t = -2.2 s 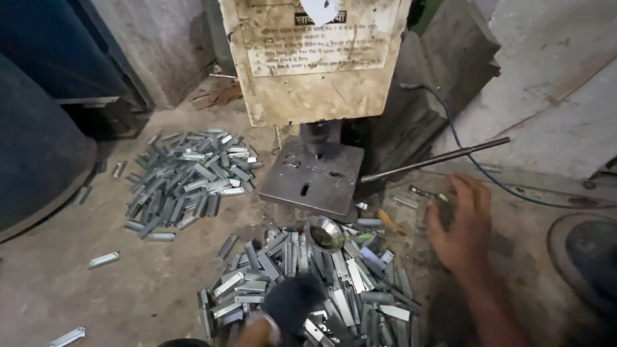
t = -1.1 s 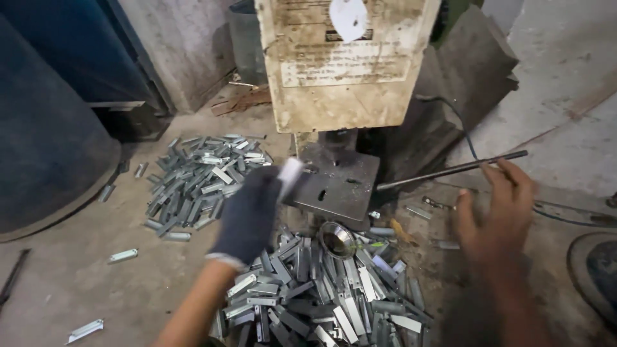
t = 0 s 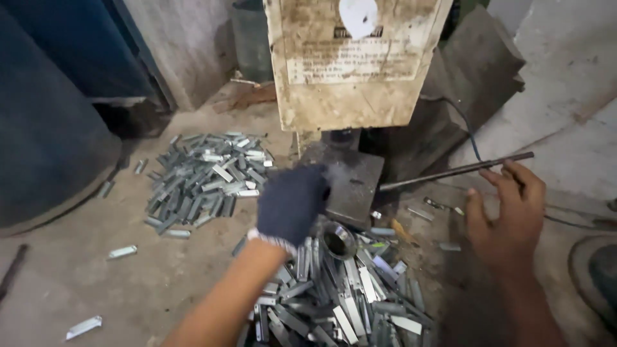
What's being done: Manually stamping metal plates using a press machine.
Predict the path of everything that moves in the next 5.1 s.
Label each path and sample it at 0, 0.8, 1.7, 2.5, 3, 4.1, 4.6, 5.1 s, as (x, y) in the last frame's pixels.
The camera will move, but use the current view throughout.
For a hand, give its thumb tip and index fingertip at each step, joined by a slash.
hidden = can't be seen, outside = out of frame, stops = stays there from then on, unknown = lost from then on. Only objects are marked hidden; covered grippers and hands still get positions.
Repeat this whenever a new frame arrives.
long metal press lever: (457, 171) (457, 171) (457, 171) (437, 190) (433, 195) (450, 180) (445, 186) (446, 177)
small silver metal plate: (328, 178) (329, 171) (311, 162) (319, 168) (319, 163) (322, 166) (331, 173) (322, 169)
left hand: (324, 189)/(324, 180) (323, 179)/(310, 183) (313, 184)/(300, 182) (309, 175)/(313, 167) (312, 170)/(308, 168) (314, 178)/(311, 169) (341, 188)/(330, 189) (317, 177)/(318, 178)
right hand: (475, 196)/(485, 172) (471, 201)/(484, 180) (466, 203)/(476, 182) (446, 229)/(462, 186) (448, 238)/(457, 194) (462, 210)/(473, 172) (455, 221)/(470, 180) (449, 213)/(468, 178)

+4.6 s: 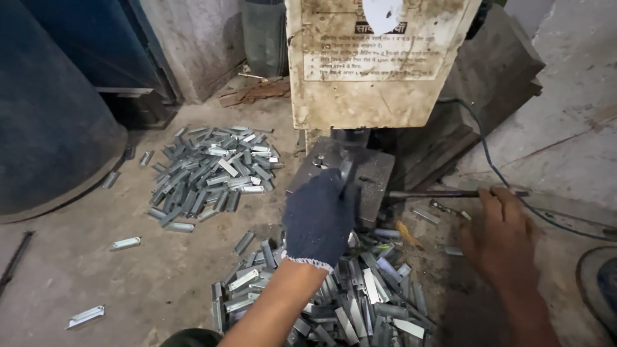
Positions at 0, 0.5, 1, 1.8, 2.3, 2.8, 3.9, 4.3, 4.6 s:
long metal press lever: (457, 194) (457, 185) (423, 215) (471, 176) (471, 176) (471, 176) (437, 206) (422, 215) (421, 215)
small silver metal plate: (343, 175) (334, 171) (334, 167) (337, 170) (335, 173) (327, 183) (329, 164) stops
left hand: (353, 191)/(341, 191) (329, 178)/(329, 180) (329, 173)/(319, 178) (330, 179)/(319, 183) (329, 182)/(323, 190) (325, 184)/(320, 189) (324, 169)/(318, 158) (329, 166)/(320, 159) (324, 167)/(316, 164)
right hand: (465, 230)/(484, 189) (459, 222)/(480, 188) (446, 262)/(444, 221) (466, 218)/(505, 177) (460, 221)/(500, 178) (457, 207)/(493, 167) (453, 246)/(465, 205) (438, 256)/(451, 222) (440, 256)/(451, 220)

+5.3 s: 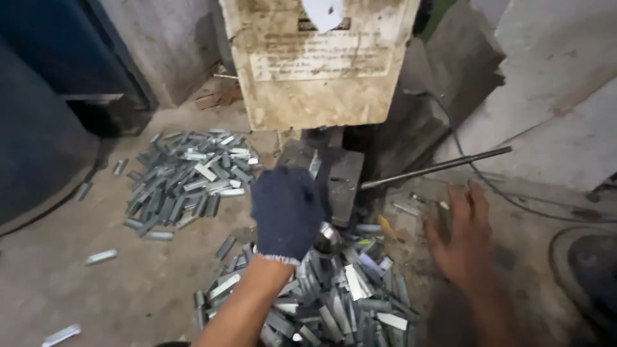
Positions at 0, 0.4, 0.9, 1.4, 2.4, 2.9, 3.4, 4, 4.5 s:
long metal press lever: (437, 168) (437, 168) (437, 168) (437, 168) (413, 193) (408, 199) (396, 207) (430, 167) (430, 167)
small silver metal plate: (313, 169) (300, 177) (301, 180) (204, 176) (299, 173) (297, 171) (299, 169) (302, 176) (302, 175)
left hand: (315, 189)/(305, 193) (297, 188)/(288, 190) (296, 196)/(286, 192) (197, 177)/(198, 157) (303, 177)/(286, 183) (296, 175)/(285, 175) (297, 170)/(290, 174) (307, 175)/(296, 175) (311, 178)/(292, 187)
right hand: (428, 224)/(452, 189) (436, 222)/(458, 189) (432, 222)/(456, 189) (431, 219)/(461, 186) (429, 222)/(442, 188) (432, 240)/(437, 202) (416, 251)/(421, 214) (428, 224)/(458, 184) (434, 221)/(468, 187)

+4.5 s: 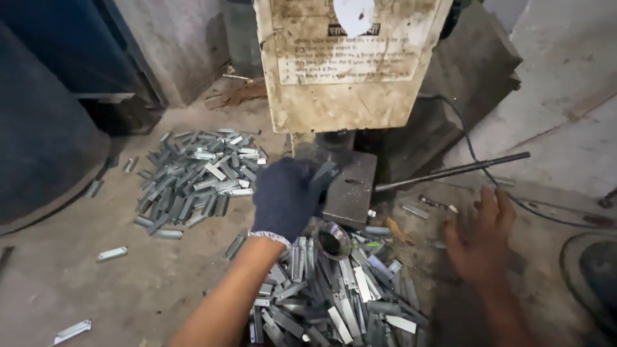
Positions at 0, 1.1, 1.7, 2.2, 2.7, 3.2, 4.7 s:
long metal press lever: (453, 172) (453, 172) (428, 197) (416, 205) (411, 207) (452, 170) (452, 170)
left hand: (331, 177)/(311, 186) (311, 188)/(308, 177) (314, 180)/(308, 180) (316, 175)/(310, 174) (315, 175)/(309, 171) (315, 187)/(312, 175) (246, 280)/(243, 283)
right hand: (451, 223)/(487, 190) (448, 219)/(479, 185) (452, 246)/(456, 196) (439, 251)/(443, 214) (436, 254)/(439, 213) (443, 226)/(458, 198) (435, 227)/(446, 198)

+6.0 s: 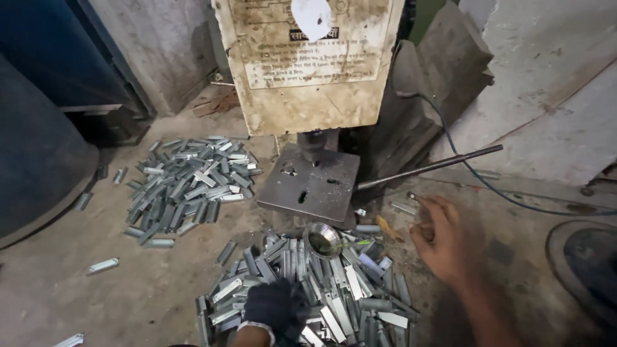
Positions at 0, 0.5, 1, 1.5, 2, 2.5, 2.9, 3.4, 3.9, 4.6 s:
long metal press lever: (431, 167) (431, 167) (431, 167) (431, 167) (416, 197) (397, 204) (394, 208) (412, 198) (422, 173) (422, 173)
small silver metal plate: hidden (222, 200) (277, 192) (298, 183) (298, 178) (295, 179) (293, 175) (291, 178) (297, 184) (300, 187)
left hand: (287, 297)/(282, 293) (224, 217)/(230, 209) (280, 186)/(281, 182) (293, 192)/(284, 190) (287, 182)/(284, 180) (290, 182)/(278, 183) (289, 177)/(273, 178) (292, 185)/(278, 191) (305, 187)/(288, 198) (306, 191)/(290, 203)
right hand: (415, 233)/(420, 203) (414, 225)/(421, 197) (411, 224)/(419, 199) (421, 197)/(432, 160) (438, 239)/(433, 193) (425, 246)/(425, 205) (417, 250)/(417, 212) (430, 228)/(431, 196) (419, 246)/(424, 204) (411, 250)/(419, 210)

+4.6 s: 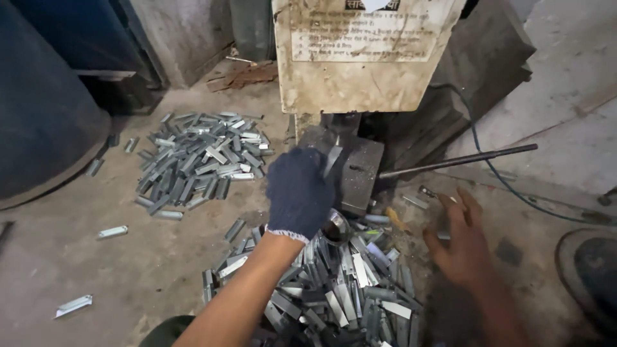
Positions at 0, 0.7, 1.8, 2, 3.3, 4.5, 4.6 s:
long metal press lever: (459, 161) (459, 161) (437, 185) (435, 184) (425, 187) (454, 156) (454, 156)
small silver metal plate: (332, 161) (327, 161) (326, 155) (327, 156) (324, 150) (324, 158) (315, 155)
left hand: (338, 165)/(320, 177) (320, 174)/(309, 171) (318, 166)/(316, 161) (316, 166)/(316, 160) (318, 157)/(313, 153) (319, 173)/(315, 157) (311, 169)/(305, 141)
right hand: (430, 236)/(444, 197) (433, 235)/(450, 198) (442, 225)/(448, 175) (437, 227)/(447, 177) (425, 229)/(443, 188) (397, 246)/(419, 206) (398, 244)/(420, 204)

